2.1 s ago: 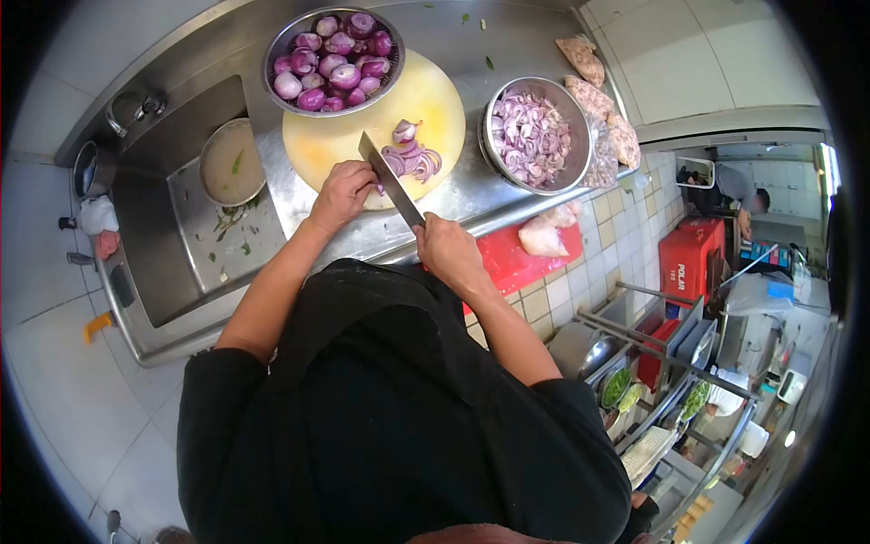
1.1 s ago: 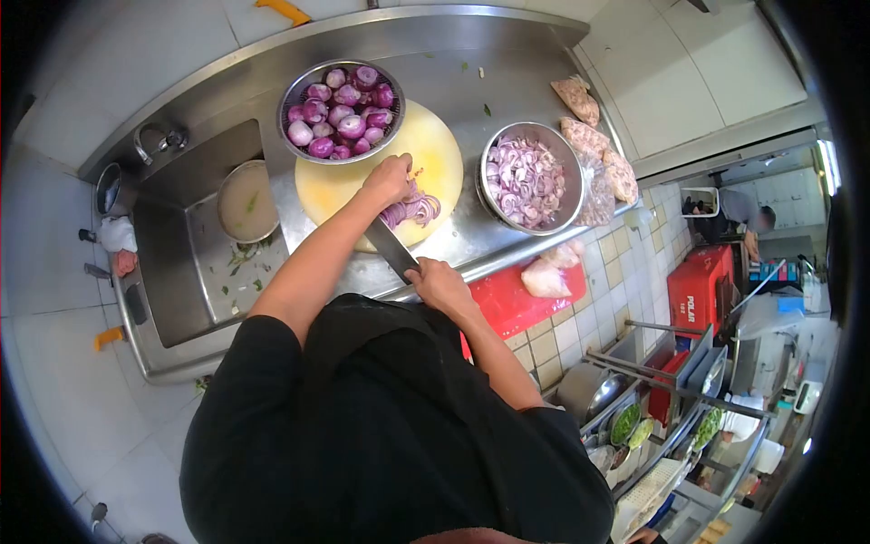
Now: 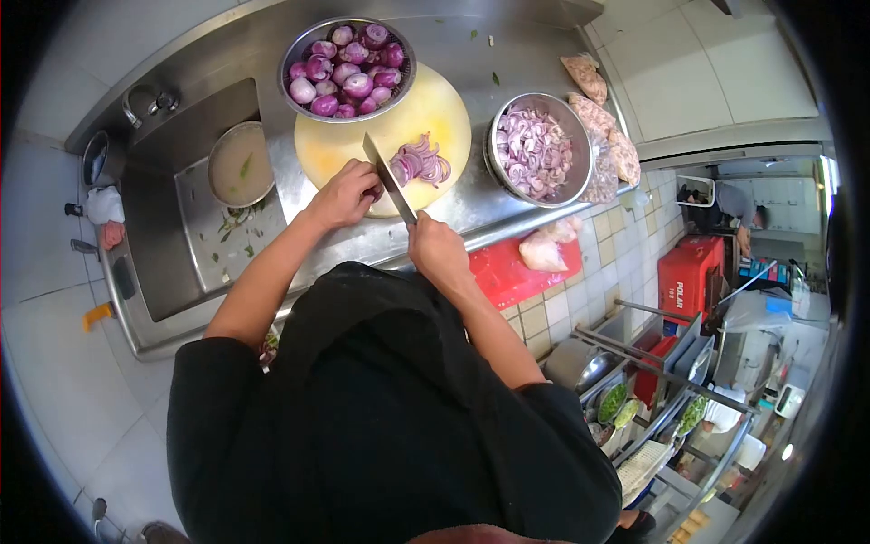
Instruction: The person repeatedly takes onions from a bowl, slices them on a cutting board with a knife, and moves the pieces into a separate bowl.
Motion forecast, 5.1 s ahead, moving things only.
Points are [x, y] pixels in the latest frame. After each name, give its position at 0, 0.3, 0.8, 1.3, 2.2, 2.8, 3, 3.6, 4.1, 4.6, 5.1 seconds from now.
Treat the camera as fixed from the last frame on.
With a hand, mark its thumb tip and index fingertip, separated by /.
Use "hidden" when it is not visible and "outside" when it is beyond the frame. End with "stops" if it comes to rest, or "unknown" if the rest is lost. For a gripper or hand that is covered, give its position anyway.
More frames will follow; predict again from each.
steel cleaver with wooden handle: [389, 180] [385, 182] [384, 181] [385, 184] [397, 178] [392, 183] [390, 180] [387, 183] [389, 190] [422, 190] [474, 185]
left hand: [369, 199]/[373, 192] [369, 199]/[372, 192] [369, 199]/[371, 191] [368, 200]/[368, 188] [377, 194]/[380, 190] [377, 195]/[380, 191] [378, 193]/[379, 188] [378, 194]/[378, 189] [376, 195]/[376, 191] [398, 207]/[403, 189] [430, 194]/[429, 139]
right hand: [411, 228]/[421, 229] [412, 228]/[419, 232] [407, 224]/[416, 226] [408, 226]/[420, 228] [419, 226]/[428, 227] [417, 227]/[426, 229] [417, 225]/[426, 227] [413, 227]/[422, 228] [414, 235]/[425, 238] [457, 229]/[464, 216] [480, 222]/[486, 227]

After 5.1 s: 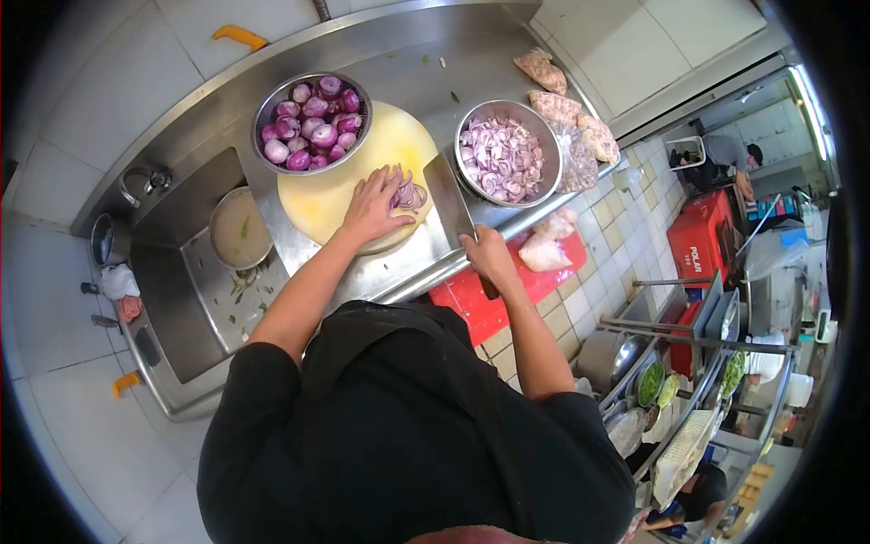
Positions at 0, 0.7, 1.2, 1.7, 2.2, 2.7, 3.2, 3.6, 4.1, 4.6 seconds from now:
steel cleaver with wooden handle: [450, 203] [409, 236] [536, 193] [490, 206] [424, 218] [422, 219] [492, 195] [420, 228] [383, 231] [385, 219]
pile of red onion slices: [405, 194] [393, 183] [503, 149] hidden hidden hidden hidden hidden hidden hidden
peeled red onion: hidden hidden hidden hidden [281, 128] [365, 203] [370, 227] [370, 227] [365, 230] [356, 230]
left hand: [410, 221]/[398, 171] [408, 193]/[404, 172] [518, 154]/[516, 137] [420, 162]/[412, 162] [290, 134]/[288, 111] [372, 218]/[359, 190] [484, 216]/[476, 166] [355, 215]/[352, 205] [369, 243]/[364, 224] [365, 237]/[358, 216]
right hand: [463, 236]/[471, 240] [417, 255]/[420, 261] [530, 229]/[528, 234] [495, 250]/[493, 251] [442, 257]/[452, 253] [441, 257]/[450, 253] [484, 243]/[483, 242] [445, 267]/[456, 270] [411, 271]/[423, 270] [409, 250]/[422, 249]

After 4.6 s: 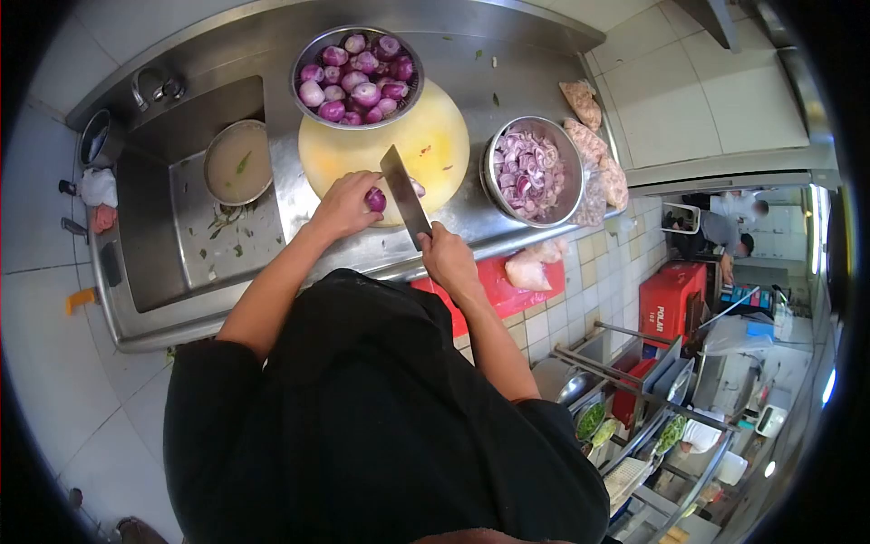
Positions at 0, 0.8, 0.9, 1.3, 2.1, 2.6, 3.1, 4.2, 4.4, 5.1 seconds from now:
steel cleaver with wooden handle: [405, 197] [391, 195] [390, 194] [391, 194] [402, 200] [393, 199] [388, 196] [394, 193] [387, 212] [409, 194]
red onion half: [416, 188] [416, 188] [416, 188] [416, 188] [416, 188] [416, 188] [416, 188] [416, 188] [418, 186] [371, 194]
left hand: [379, 209]/[379, 186] [373, 208]/[372, 201] [373, 208]/[372, 201] [372, 207]/[372, 201] [378, 198]/[371, 189] [370, 202]/[371, 197] [368, 200]/[371, 194] [373, 196]/[374, 191] [420, 189]/[421, 184] [372, 200]/[371, 180]
right hand: [421, 236]/[432, 238] [412, 239]/[421, 240] [410, 238]/[418, 240] [409, 238]/[421, 243] [415, 245]/[424, 240] [413, 242]/[425, 250] [411, 240]/[420, 245] [415, 234]/[423, 241] [405, 244]/[412, 249] [424, 236]/[431, 238]

